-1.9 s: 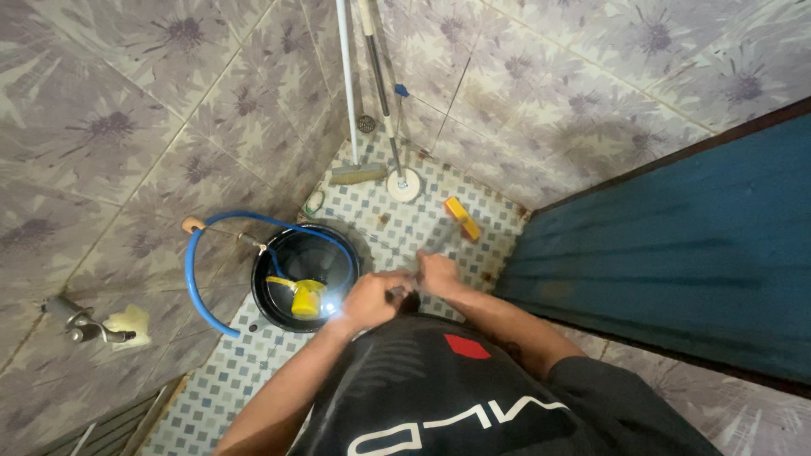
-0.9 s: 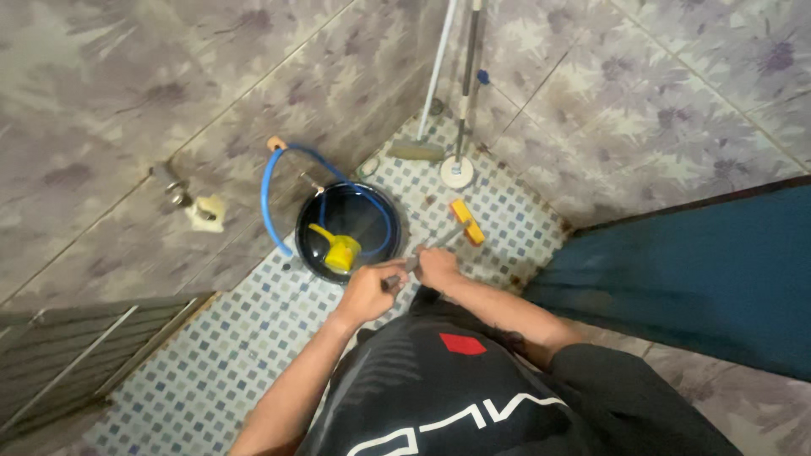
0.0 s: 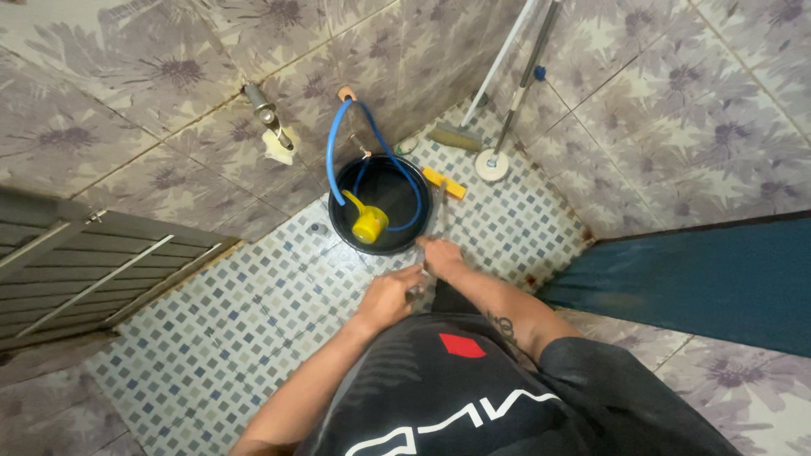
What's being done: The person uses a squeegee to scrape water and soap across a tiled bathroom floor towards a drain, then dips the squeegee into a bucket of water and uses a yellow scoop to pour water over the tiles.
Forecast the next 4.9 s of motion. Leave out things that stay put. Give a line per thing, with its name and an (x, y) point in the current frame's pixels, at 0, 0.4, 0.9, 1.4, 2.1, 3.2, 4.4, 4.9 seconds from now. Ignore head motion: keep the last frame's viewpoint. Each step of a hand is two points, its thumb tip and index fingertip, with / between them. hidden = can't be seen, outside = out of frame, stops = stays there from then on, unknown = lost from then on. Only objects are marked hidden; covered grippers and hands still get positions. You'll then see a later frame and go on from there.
yellow floor scrubber with gray handle: (444, 184) (463, 155) (489, 123) (482, 130) (453, 163) (476, 161) (465, 184) (450, 209)
left hand: (415, 294)/(422, 281) (434, 266)/(447, 248) (470, 216)/(483, 201) (473, 222)/(478, 210) (437, 274)/(446, 261) (454, 248)/(451, 241) (439, 242)/(438, 237) (414, 278)/(415, 274)
right hand: (424, 262)/(421, 240) (446, 235)/(439, 214) (469, 199)/(457, 181) (461, 207)/(450, 191) (435, 243)/(431, 223) (430, 230)/(438, 222) (424, 233)/(441, 232) (418, 268)/(424, 255)

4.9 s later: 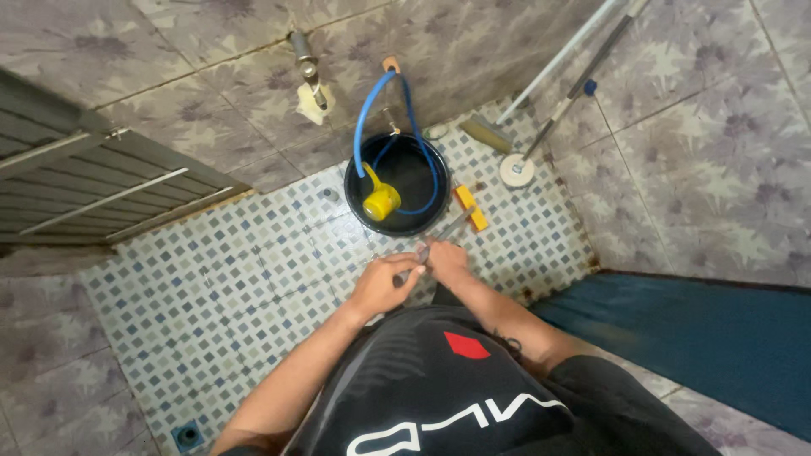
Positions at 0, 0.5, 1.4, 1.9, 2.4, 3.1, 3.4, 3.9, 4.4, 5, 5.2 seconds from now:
yellow floor scrubber with gray handle: (470, 209) (509, 194) (488, 199) (524, 159) (528, 164) (483, 215) (465, 240) (321, 313) (274, 292) (253, 281) (234, 282)
left hand: (419, 271)/(421, 266) (439, 260)/(440, 254) (443, 292)/(442, 284) (511, 247)/(506, 242) (538, 228)/(533, 224) (512, 227)/(495, 200) (431, 250)/(419, 235) (380, 275)/(371, 261) (354, 277)/(351, 268) (346, 284)/(344, 271) (339, 285)/(331, 271)
right hand: (422, 259)/(431, 248) (444, 245)/(454, 240) (445, 264)/(443, 252) (485, 230)/(486, 223) (482, 225)/(486, 214) (491, 219)/(484, 210) (468, 227)/(460, 218) (383, 288)/(376, 286) (379, 300)/(368, 294) (372, 311)/(365, 305) (363, 313)/(355, 304)

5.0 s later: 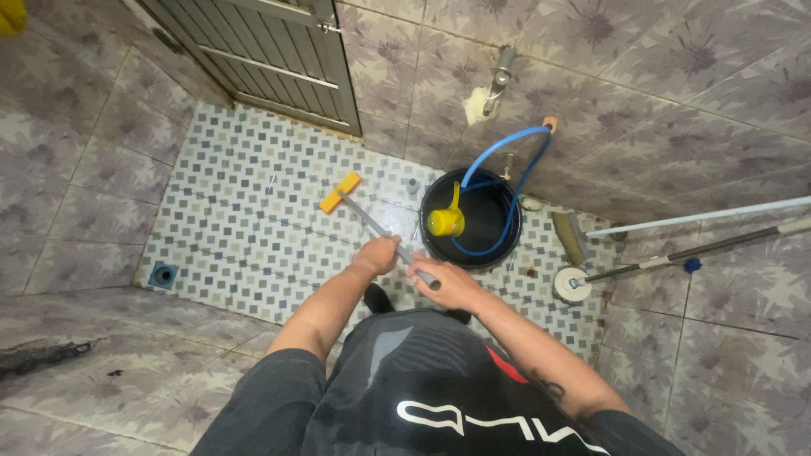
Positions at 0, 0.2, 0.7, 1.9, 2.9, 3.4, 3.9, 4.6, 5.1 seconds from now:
yellow floor scrubber with gray handle: (340, 193) (326, 183) (372, 217) (393, 230) (381, 194) (349, 165) (329, 177) (298, 184) (275, 177)
left hand: (393, 253)/(398, 242) (386, 250)/(388, 236) (434, 275)/(435, 257) (452, 286)/(451, 268) (434, 257)/(437, 240) (408, 235)/(405, 219) (398, 245)/(398, 227) (384, 232)/(381, 220) (361, 222)/(360, 207)
right hand: (413, 282)/(410, 273) (403, 278)/(401, 268) (465, 298)/(461, 291) (486, 311)/(481, 304) (457, 273)/(455, 266) (419, 251)/(421, 248) (406, 260)/(407, 257) (390, 240)/(389, 235) (361, 229)/(362, 225)

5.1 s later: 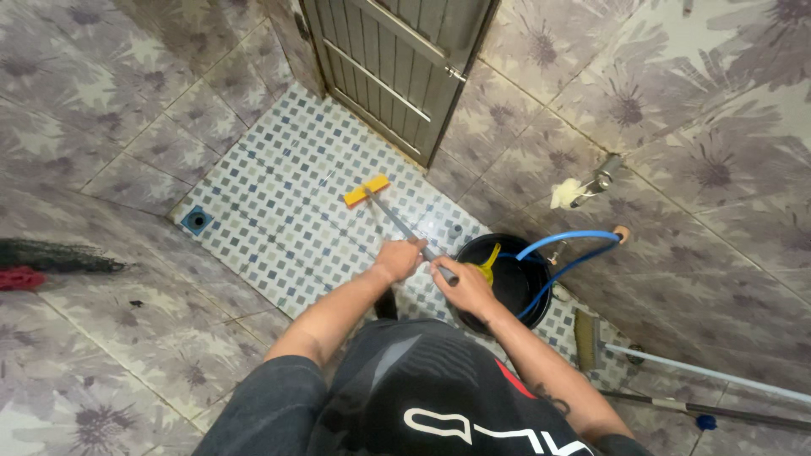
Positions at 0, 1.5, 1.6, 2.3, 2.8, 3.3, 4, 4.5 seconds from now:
yellow floor scrubber with gray handle: (366, 191) (348, 177) (353, 182) (354, 167) (349, 180) (354, 195) (336, 197) (343, 224)
left hand: (420, 259)/(423, 244) (396, 255)/(401, 238) (403, 259)/(409, 242) (400, 242)/(403, 225) (399, 244)/(399, 233) (408, 258)/(405, 250) (392, 264)/(392, 246) (404, 286)/(399, 268)
right hand: (431, 272)/(432, 268) (404, 265)/(402, 255) (410, 270)/(410, 260) (414, 252)/(407, 238) (414, 257)/(406, 245) (420, 271)/(415, 259) (409, 278)/(402, 262) (415, 296)/(408, 285)

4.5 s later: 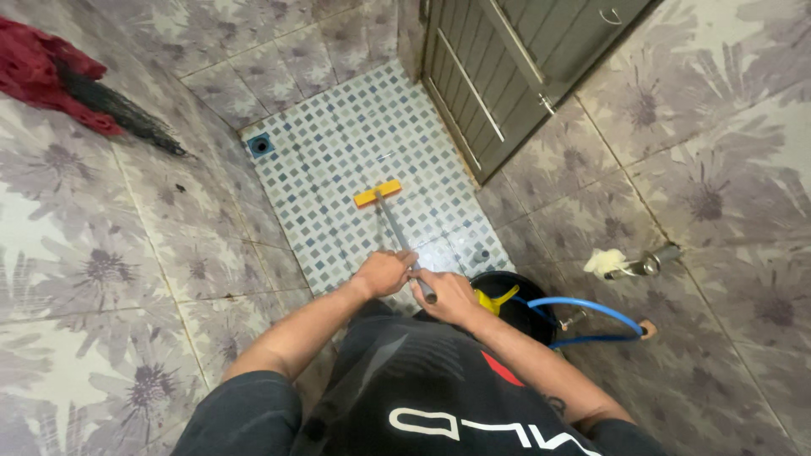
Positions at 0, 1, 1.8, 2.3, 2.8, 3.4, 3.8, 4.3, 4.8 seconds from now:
yellow floor scrubber with gray handle: (378, 194) (338, 192) (358, 187) (406, 169) (392, 122) (385, 90) (381, 76) (370, 59) (375, 49)
left hand: (408, 276)/(411, 258) (383, 275)/(384, 253) (403, 260)/(409, 241) (427, 254)/(435, 235) (407, 211)/(416, 194) (402, 179)/(407, 166) (400, 170)/(405, 159) (389, 150)/(399, 137) (402, 133)/(406, 123)
right hand: (412, 287)/(410, 274) (382, 283)/(380, 270) (410, 270)/(404, 259) (434, 267)/(432, 253) (406, 216)/(407, 203) (400, 172)/(408, 160) (395, 166)/(403, 154) (386, 139)/(391, 126) (405, 121)/(406, 109)

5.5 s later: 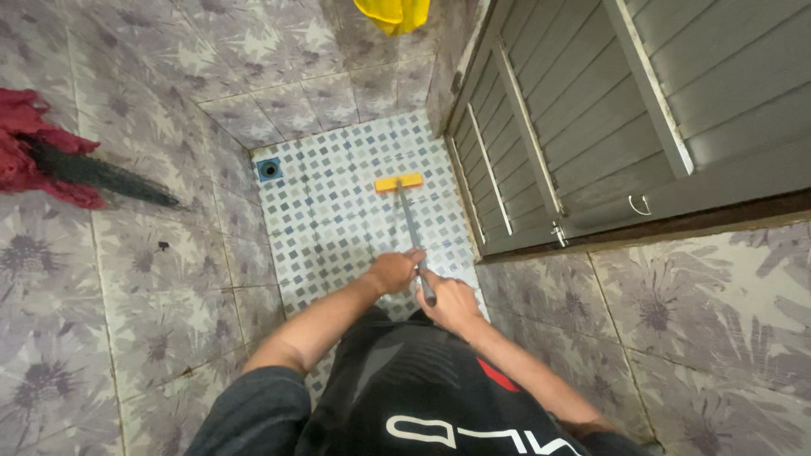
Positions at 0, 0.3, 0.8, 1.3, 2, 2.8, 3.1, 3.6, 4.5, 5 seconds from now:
yellow floor scrubber with gray handle: (398, 184) (396, 176) (385, 145) (375, 123) (371, 84) (366, 129) (367, 154) (370, 171) (342, 115) (333, 109)
left hand: (416, 273)/(420, 256) (412, 259)/(418, 245) (397, 232)/(405, 216) (388, 210)/(394, 197) (381, 178)/(389, 167) (386, 220)/(394, 203) (393, 241)/(398, 222) (400, 255)/(404, 234) (364, 206)/(371, 191) (360, 203)/(364, 190)
right hand: (420, 290)/(424, 271) (416, 274)/(419, 254) (398, 243)/(404, 223) (382, 213)/(388, 198) (375, 175)/(383, 160) (385, 224)/(390, 208) (392, 248)/(395, 233) (401, 264)/(402, 250) (360, 206)/(366, 192) (351, 206)/(357, 189)

